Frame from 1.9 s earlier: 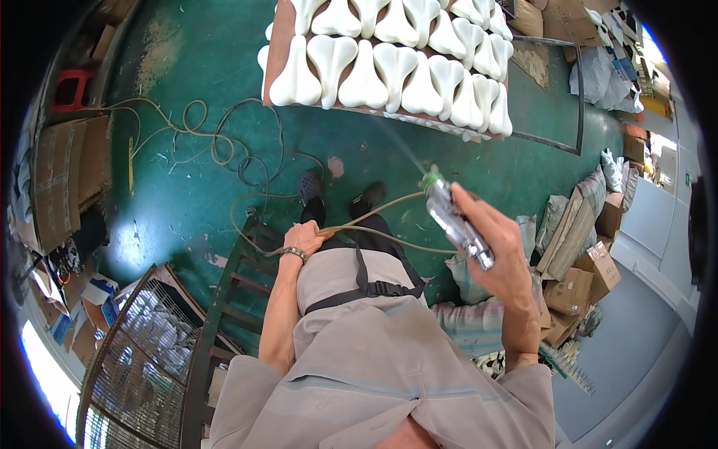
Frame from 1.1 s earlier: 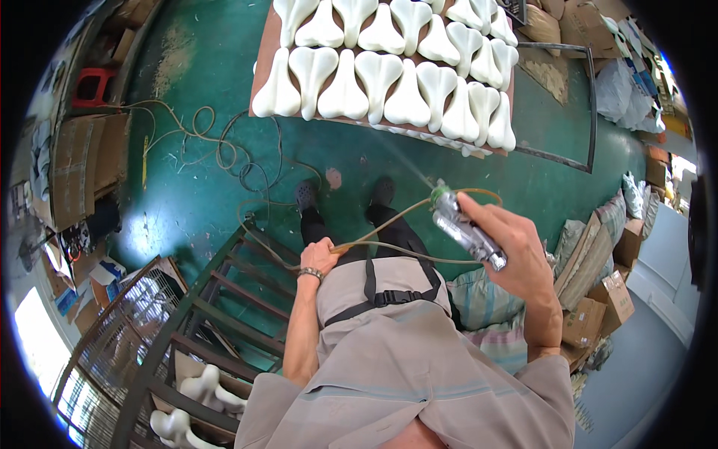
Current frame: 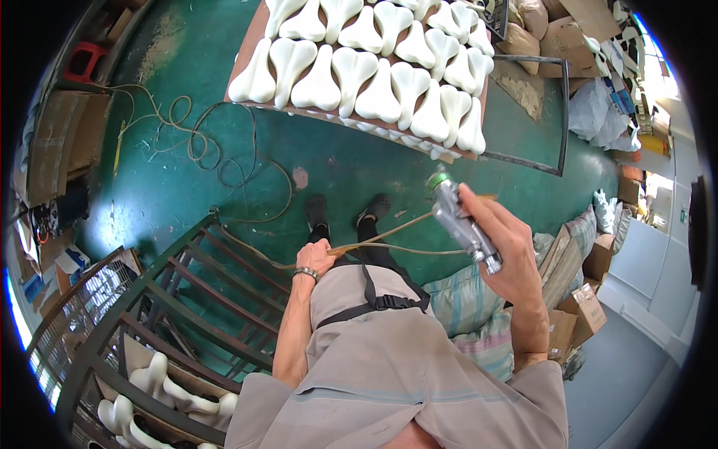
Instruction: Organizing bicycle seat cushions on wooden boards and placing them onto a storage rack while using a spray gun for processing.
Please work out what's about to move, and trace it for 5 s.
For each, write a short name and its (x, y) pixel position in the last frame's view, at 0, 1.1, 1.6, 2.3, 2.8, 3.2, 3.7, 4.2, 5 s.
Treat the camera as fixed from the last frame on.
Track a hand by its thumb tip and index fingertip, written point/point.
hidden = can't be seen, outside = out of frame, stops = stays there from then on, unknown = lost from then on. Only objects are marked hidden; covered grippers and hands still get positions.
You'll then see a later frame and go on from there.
silver spray gun with green nozzle: (462, 222) (490, 229) (530, 233) (547, 242) (545, 254) (556, 251) (559, 242) (573, 241) (576, 255)
pair of yellowish hoses: (359, 244) (379, 244) (421, 245) (459, 251) (448, 261) (467, 258) (474, 256) (496, 249) (504, 259)
left hand: (343, 252)/(328, 252) (352, 253)/(334, 254) (384, 254)/(367, 253) (414, 259)/(401, 259) (411, 263)/(398, 265) (429, 262)/(413, 263) (432, 260)/(417, 260) (455, 254)/(440, 255) (462, 263)/(449, 263)
right hand: (481, 238)/(467, 186) (498, 245)/(497, 196) (535, 243)/(535, 206) (550, 251)/(555, 220) (548, 258)/(550, 235) (561, 256)/(561, 232) (560, 251)/(565, 223) (574, 246)/(578, 222) (575, 262)/(581, 240)

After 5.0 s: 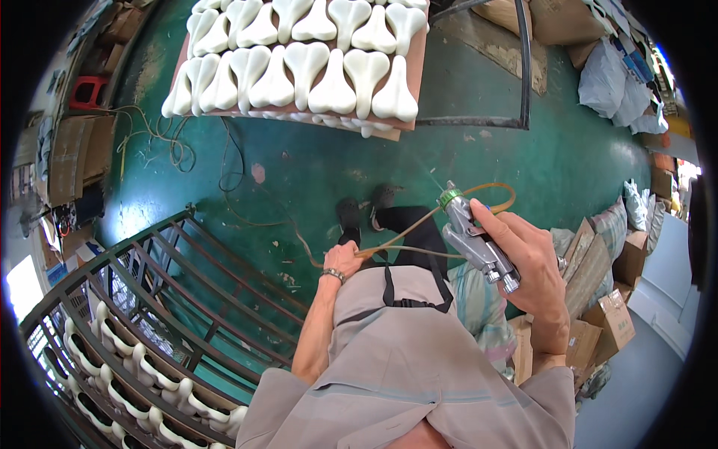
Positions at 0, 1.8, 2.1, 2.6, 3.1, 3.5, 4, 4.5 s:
silver spray gun with green nozzle: (477, 239) (503, 271) (504, 283) (544, 297) (467, 325) hidden hidden hidden
pair of yellowish hoses: (381, 248) (411, 251) (401, 254) (453, 242) (460, 266) (499, 243) hidden hidden
wooden board of white seat cushions: (301, 28) (301, 28) (301, 28) (301, 28) (301, 28) (301, 28) (301, 28) (303, 69)
left hand: (369, 254)/(353, 255) (382, 254)/(365, 252) (366, 252)/(354, 250) (384, 233)/(377, 232) (483, 254)/(482, 249) (496, 248)/(512, 229) (416, 182)/(411, 186) (382, 148)/(397, 139)
right hand: (486, 256)/(477, 202) (531, 279)/(533, 234) (522, 303)/(531, 262) (531, 300)/(533, 297) (474, 326)/(470, 326) (500, 253)/(504, 243) (470, 146)/(466, 138) (423, 23)/(420, 25)

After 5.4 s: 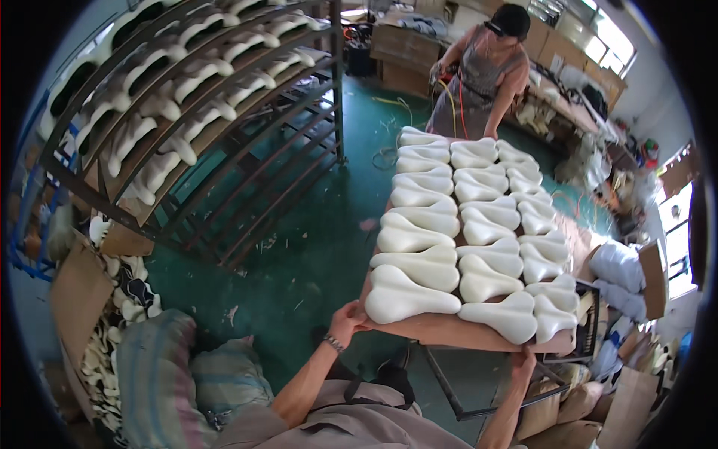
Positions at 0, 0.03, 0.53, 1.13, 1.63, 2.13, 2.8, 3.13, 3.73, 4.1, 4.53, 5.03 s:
wooden board of white seat cushions: (477, 224) (474, 224) (398, 219) (413, 234) (369, 217) (323, 236) (290, 208) (274, 190) (275, 168) (284, 168) (249, 161) (239, 173)
left hand: (367, 316)/(365, 303) (361, 316)/(358, 303) (248, 334)/(240, 316) (256, 345)/(249, 326) (231, 342)/(222, 326) (213, 374)/(204, 362) (203, 367)/(195, 357) (197, 345)/(195, 338) (187, 258)/(192, 257) (178, 258)/(186, 258) (141, 258)/(147, 255) (139, 220)/(148, 217)
right hand: (530, 344)/(532, 335) (526, 347)/(529, 338) (461, 365)/(462, 360) (467, 379)/(471, 370) (451, 359)/(451, 344) (403, 374)/(405, 354) (373, 346)/(376, 326) (351, 311)/(355, 295) (350, 209)/(352, 203) (313, 194)/(313, 191) (227, 226)/(231, 224) (245, 249)/(256, 248)

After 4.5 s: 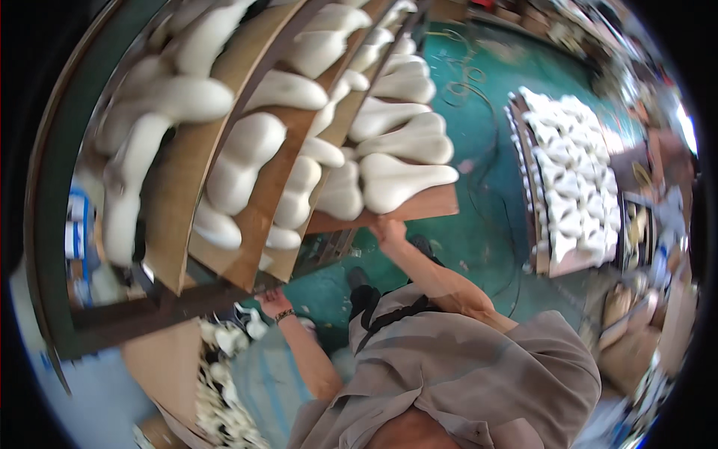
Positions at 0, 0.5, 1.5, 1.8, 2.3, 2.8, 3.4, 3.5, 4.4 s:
silver spray gun with green nozzle: (379, 411) (379, 411) (379, 411) (379, 411) (377, 408) (436, 407) (659, 299) (679, 304) (638, 161)
pair of yellowish hoses: hidden hidden (488, 347) (488, 347) (488, 347) (500, 358) (548, 263) (545, 237) (511, 93)
wooden board of white seat cushions: (379, 135) (371, 151) (361, 38) stops
left hand: (255, 293)/(261, 287) (230, 252)/(240, 242) (286, 286)/(288, 281) (316, 272)/(314, 268) (396, 273)/(391, 265) (457, 296)/(456, 290) (543, 269)/(550, 272) (522, 239)/(524, 236) (485, 94)/(478, 92)
right hand: (379, 219)/(382, 214) (416, 238)/(421, 232) (329, 257)/(339, 244) (400, 344)/(399, 338) (380, 400)/(379, 395) (426, 394)/(425, 395) (633, 276)/(631, 274) (660, 282)/(659, 277) (633, 161)/(640, 162)

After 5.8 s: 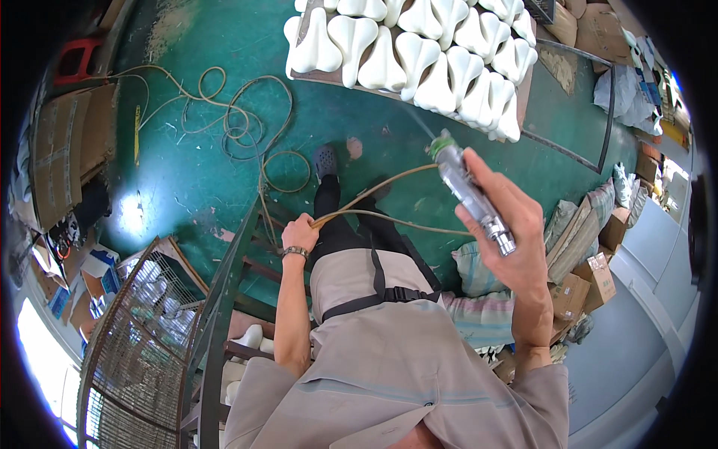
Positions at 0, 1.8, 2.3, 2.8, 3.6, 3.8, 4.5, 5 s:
silver spray gun with green nozzle: (471, 193) (498, 214) (495, 230) (539, 235) (570, 243) (555, 262) (579, 242) (585, 245)
pair of yellowish hoses: (337, 213) (366, 218) (356, 220) (426, 237) (488, 256) (484, 261) (503, 261) (531, 253)
right hand: (469, 217)/(466, 157) (499, 227)/(508, 172) (501, 245)/(507, 188) (542, 242)/(548, 207) (570, 254)/(579, 226) (560, 267)/(566, 241) (574, 249)/(584, 227) (584, 248)/(591, 228)

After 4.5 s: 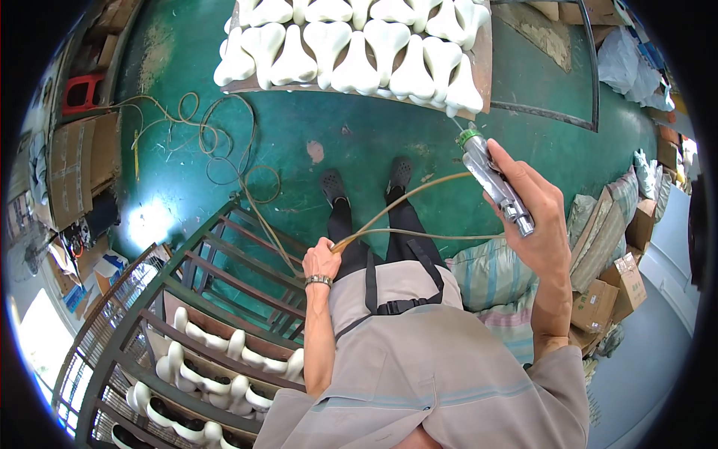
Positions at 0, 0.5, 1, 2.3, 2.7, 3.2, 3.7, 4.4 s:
silver spray gun with green nozzle: (496, 183) (535, 200) (565, 182) (570, 242) (576, 239) (597, 214) (604, 210) (613, 225)
pair of yellowish hoses: (357, 235) (415, 229) (444, 219) (453, 250) (471, 245) (520, 237) (527, 234) (537, 233)
left hand: (339, 247)/(330, 248) (380, 246)/(372, 244) (397, 240)/(389, 239) (400, 254)/(393, 251) (414, 252)/(405, 249) (471, 247)/(461, 247) (474, 246)/(464, 244) (482, 242)/(472, 241)
right hand: (501, 205)/(489, 146) (545, 210)/(537, 162) (569, 203)/(566, 158) (572, 253)/(579, 217) (576, 251)/(586, 219) (598, 219)/(601, 193) (603, 218)/(609, 192) (613, 230)/(619, 204)

